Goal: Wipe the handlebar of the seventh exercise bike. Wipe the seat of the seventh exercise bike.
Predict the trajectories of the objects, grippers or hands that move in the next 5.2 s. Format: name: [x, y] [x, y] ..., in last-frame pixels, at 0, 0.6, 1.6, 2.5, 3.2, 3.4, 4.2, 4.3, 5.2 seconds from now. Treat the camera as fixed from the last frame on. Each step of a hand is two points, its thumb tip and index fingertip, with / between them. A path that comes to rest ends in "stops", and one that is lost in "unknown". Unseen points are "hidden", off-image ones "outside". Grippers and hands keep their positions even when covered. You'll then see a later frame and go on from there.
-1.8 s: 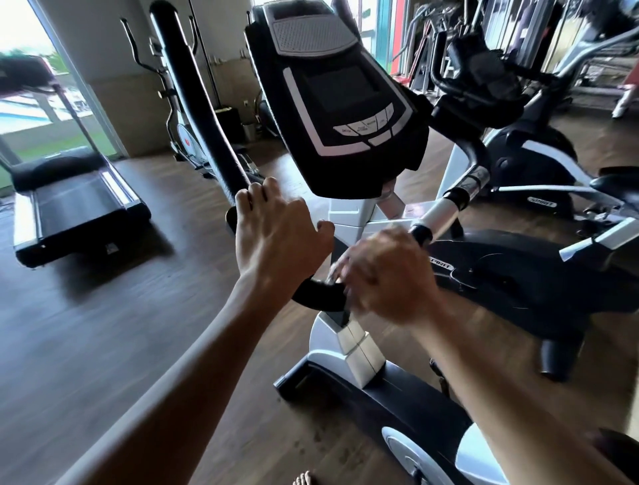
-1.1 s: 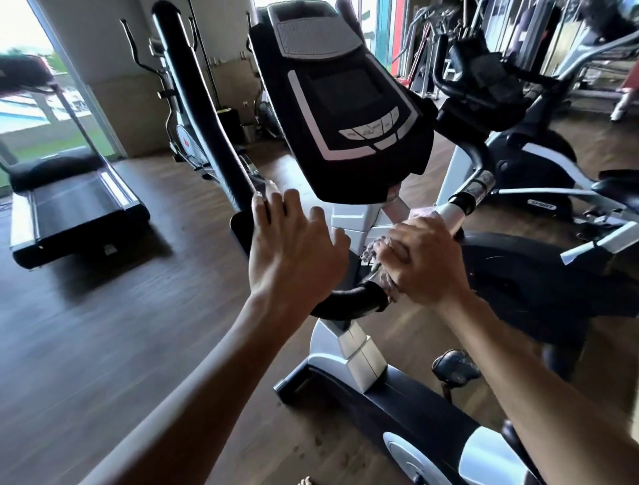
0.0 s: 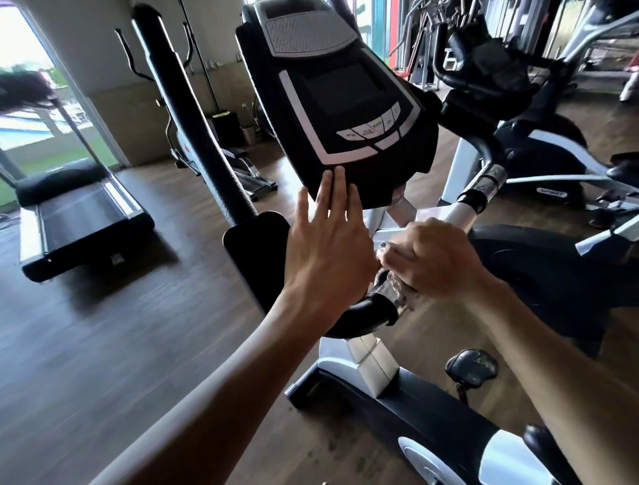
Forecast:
small light gray cleaning cloth: [396, 275] [394, 279] [348, 310] [78, 339] [89, 264] [114, 231] [238, 152] [258, 144] [405, 106]
left hand: [367, 224]/[349, 174] [354, 215]/[357, 180] [330, 225]/[333, 188] [72, 333]/[88, 312] [81, 282]/[88, 283] [100, 246]/[106, 248] [236, 154]/[238, 158] [255, 148]/[258, 151] [405, 116]/[404, 120]
right hand: [379, 243]/[409, 266] [386, 253]/[384, 265] [311, 316]/[345, 305] [33, 347]/[101, 333] [67, 258]/[103, 261] [95, 222]/[125, 228] [232, 141]/[247, 152] [252, 135]/[266, 146] [415, 90]/[411, 106]

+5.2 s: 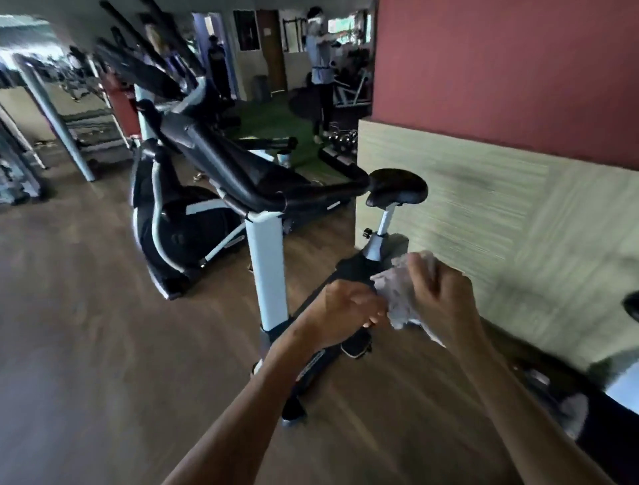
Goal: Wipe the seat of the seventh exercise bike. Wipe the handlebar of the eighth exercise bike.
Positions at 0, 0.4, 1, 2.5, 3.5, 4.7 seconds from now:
small light gray cleaning cloth: [401, 292] [459, 242] [538, 202] outside hidden hidden
left hand: [379, 304]/[383, 311] [469, 234]/[453, 242] [540, 173]/[535, 174] outside unknown
right hand: [412, 254]/[409, 281] [494, 196]/[449, 221] [552, 183]/[556, 178] outside unknown

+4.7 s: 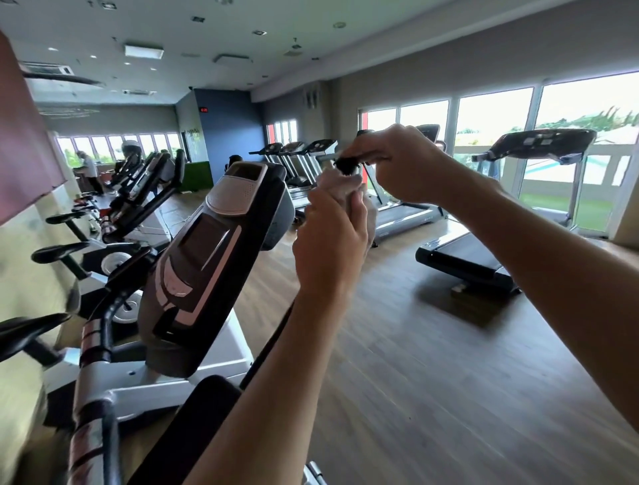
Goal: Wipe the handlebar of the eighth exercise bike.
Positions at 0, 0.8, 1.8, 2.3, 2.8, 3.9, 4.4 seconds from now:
small light gray cleaning cloth: [341, 188] [353, 187] [349, 218] [348, 225] [355, 224] [346, 217] [368, 190]
left hand: [358, 193]/[327, 202] [360, 182]/[317, 167] [342, 205]/[325, 223] [343, 200]/[326, 215] [341, 195]/[324, 214] [364, 205]/[336, 184] [387, 175]/[348, 163]
right hand: [388, 162]/[341, 157] [381, 165]/[344, 153] [376, 169]/[343, 157] [376, 175]/[345, 156] [382, 172]/[343, 156] [347, 163]/[339, 157] [355, 161]/[344, 160]

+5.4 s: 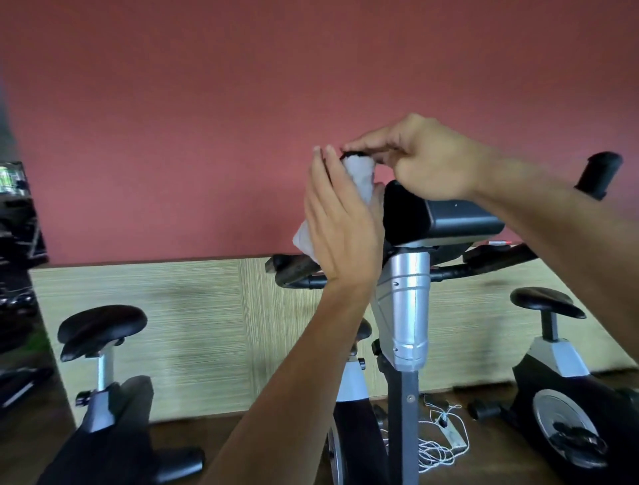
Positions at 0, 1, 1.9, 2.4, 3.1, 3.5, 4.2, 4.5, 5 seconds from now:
small light gray cleaning cloth: [351, 190] [356, 205] [348, 218] [336, 241] [319, 250] [320, 258] [303, 247] [300, 258] [296, 264]
left hand: [372, 182]/[321, 158] [364, 198]/[320, 172] [366, 202]/[320, 182] [357, 237]/[314, 208] [340, 258]/[322, 240] [335, 263]/[322, 247] [338, 257]/[298, 222] [328, 268]/[287, 237] [311, 276]/[282, 236]
right hand: [399, 164]/[347, 163] [370, 154]/[344, 152] [364, 153]/[344, 148] [364, 150]/[343, 144] [344, 229]/[332, 219] [348, 240]/[327, 220] [358, 271]/[326, 228] [355, 280]/[322, 232] [333, 278]/[306, 238]

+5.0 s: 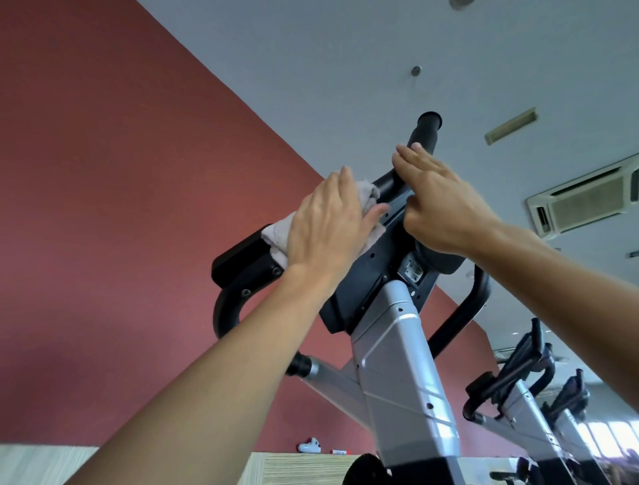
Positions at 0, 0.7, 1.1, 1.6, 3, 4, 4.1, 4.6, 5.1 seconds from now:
small light gray cleaning cloth: [324, 222] [314, 235] [304, 242] [285, 257] [241, 292] [258, 274] [253, 279] [278, 260] [261, 284]
left hand: [380, 205]/[334, 170] [360, 217]/[348, 167] [348, 222]/[325, 180] [318, 233]/[291, 199] [255, 276]/[229, 241] [292, 258]/[275, 221] [281, 270]/[258, 232] [316, 244]/[294, 208] [280, 275]/[262, 238]
right hand: [416, 201]/[398, 149] [403, 193]/[390, 167] [388, 201]/[370, 183] [367, 214]/[339, 194] [289, 258]/[268, 224] [340, 239]/[320, 204] [339, 240]/[321, 206] [334, 240]/[320, 217] [330, 243]/[331, 208]

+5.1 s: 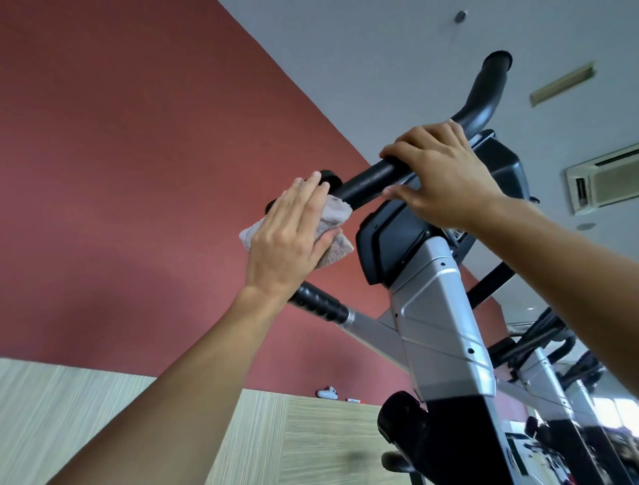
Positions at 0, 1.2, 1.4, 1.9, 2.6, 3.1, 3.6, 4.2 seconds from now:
small light gray cleaning cloth: [315, 228] [431, 119] [456, 117] [471, 110] [436, 138] [445, 127] [433, 127] [424, 140]
left hand: [334, 220]/[316, 183] [445, 99]/[431, 114] [463, 86]/[464, 119] [466, 98]/[455, 137] [438, 119]/[428, 156] [443, 118]/[430, 153] [424, 123]/[414, 158] [425, 128]/[414, 161]
right hand: [384, 190]/[386, 155] [497, 82]/[476, 94] [502, 76]/[477, 90] [480, 77]/[473, 97] [481, 99]/[466, 117] [489, 111]/[474, 127] [479, 114]/[471, 132] [472, 106]/[464, 129]

